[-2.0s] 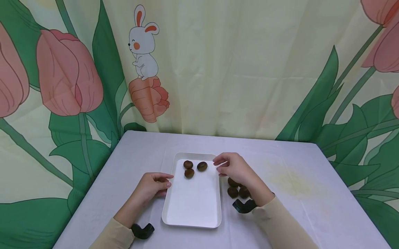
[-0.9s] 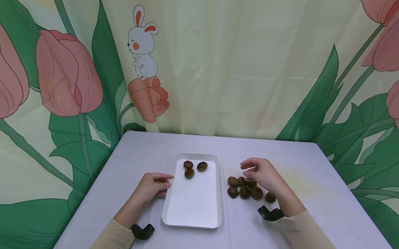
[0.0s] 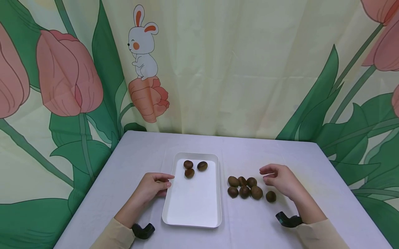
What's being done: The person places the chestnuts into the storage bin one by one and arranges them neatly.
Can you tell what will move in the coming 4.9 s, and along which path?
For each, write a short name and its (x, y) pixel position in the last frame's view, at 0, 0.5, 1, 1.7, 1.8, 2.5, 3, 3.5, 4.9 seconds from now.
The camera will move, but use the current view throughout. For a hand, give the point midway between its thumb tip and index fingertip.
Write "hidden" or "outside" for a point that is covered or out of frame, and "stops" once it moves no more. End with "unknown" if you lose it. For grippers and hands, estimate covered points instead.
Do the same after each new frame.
dark brown chestnut: (271, 196) (271, 196) (270, 197) (270, 196) (269, 194) (261, 187) (250, 183) (234, 180) (210, 168)
right hand: (264, 176) (268, 185) (270, 193) (270, 194) (269, 193) (262, 190) (251, 186) (234, 180) (210, 167)

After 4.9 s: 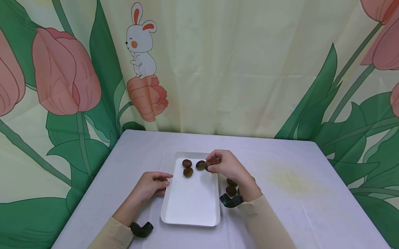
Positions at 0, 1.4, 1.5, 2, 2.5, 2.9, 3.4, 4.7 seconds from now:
dark brown chestnut: (209, 167) (201, 171) stops
right hand: (209, 166) (199, 171) (199, 171) (200, 174) (201, 172) (202, 171) (204, 168) (225, 168)

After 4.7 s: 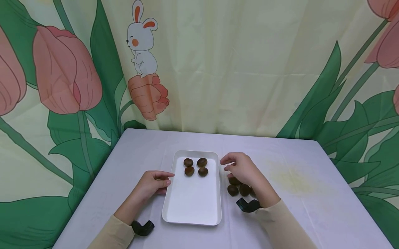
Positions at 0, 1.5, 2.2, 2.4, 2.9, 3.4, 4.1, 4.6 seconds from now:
dark brown chestnut: (251, 180) (251, 180) (252, 181) (253, 180) (254, 179) (251, 176) (236, 175) (226, 176)
right hand: (226, 167) (255, 179) (253, 179) (254, 179) (254, 179) (251, 176) (237, 175) (227, 175)

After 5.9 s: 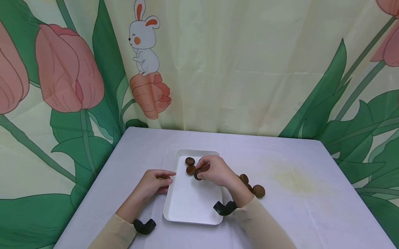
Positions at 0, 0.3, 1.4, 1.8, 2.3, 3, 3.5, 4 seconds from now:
dark brown chestnut: (199, 174) (193, 177) (189, 181) stops
right hand: (199, 174) (193, 176) (191, 180) (193, 178) (193, 176) (210, 169) (222, 168) (234, 170)

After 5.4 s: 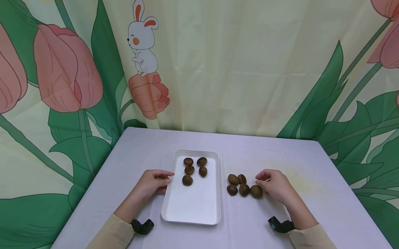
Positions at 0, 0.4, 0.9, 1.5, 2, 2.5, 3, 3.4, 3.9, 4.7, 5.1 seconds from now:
large brown chestnut: (256, 192) (256, 194) (255, 198) (255, 196) (255, 191) (251, 186) (243, 183) (235, 180) (222, 178) (205, 181) (204, 182)
right hand: (259, 182) (256, 188) (255, 193) (256, 193) (256, 190) (252, 185) (244, 183) (235, 180) (224, 177) (206, 181) (205, 182)

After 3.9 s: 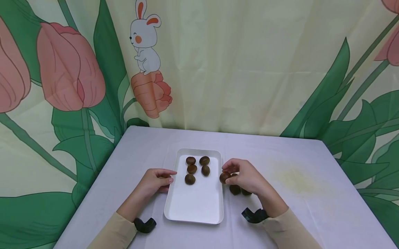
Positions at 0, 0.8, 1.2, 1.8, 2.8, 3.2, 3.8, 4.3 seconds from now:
large brown chestnut: (225, 178) (208, 181) (206, 182) stops
right hand: (227, 177) (209, 181) (207, 182) (205, 179) stops

